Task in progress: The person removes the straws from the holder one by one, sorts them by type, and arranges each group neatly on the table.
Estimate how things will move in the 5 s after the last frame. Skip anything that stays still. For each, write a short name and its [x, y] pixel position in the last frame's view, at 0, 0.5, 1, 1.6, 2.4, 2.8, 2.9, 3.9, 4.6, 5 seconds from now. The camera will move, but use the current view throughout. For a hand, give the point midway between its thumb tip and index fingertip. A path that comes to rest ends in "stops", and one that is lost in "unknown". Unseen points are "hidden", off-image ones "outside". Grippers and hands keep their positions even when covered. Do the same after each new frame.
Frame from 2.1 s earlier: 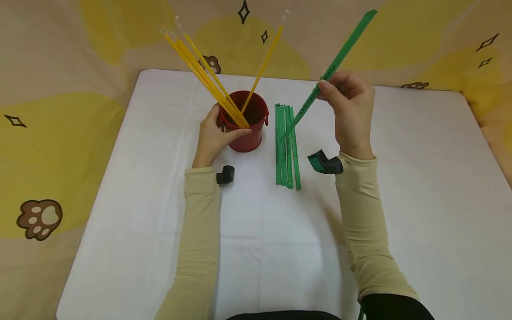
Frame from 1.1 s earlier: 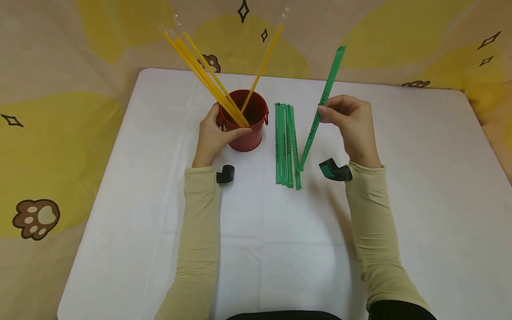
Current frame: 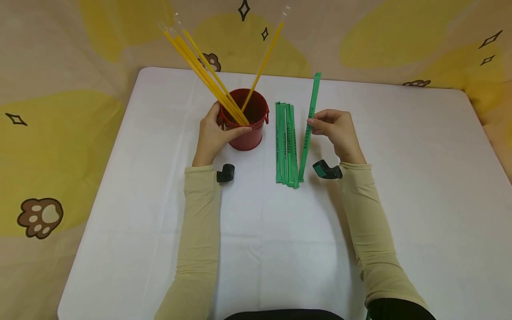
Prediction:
green wrapped straw: [309, 128] [306, 139] [301, 144] stops
right hand: [307, 121] [303, 128] [297, 132] [296, 133] [297, 133] [299, 133] [299, 134] [300, 128] [282, 99] [269, 88]

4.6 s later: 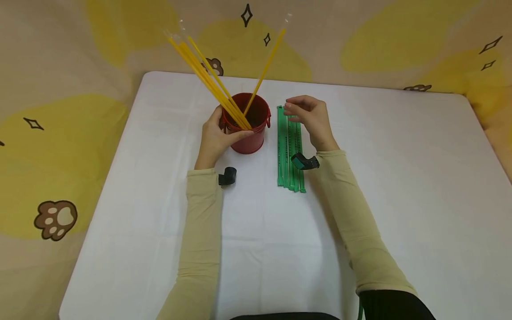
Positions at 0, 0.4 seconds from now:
right hand: [283, 103] [271, 92]

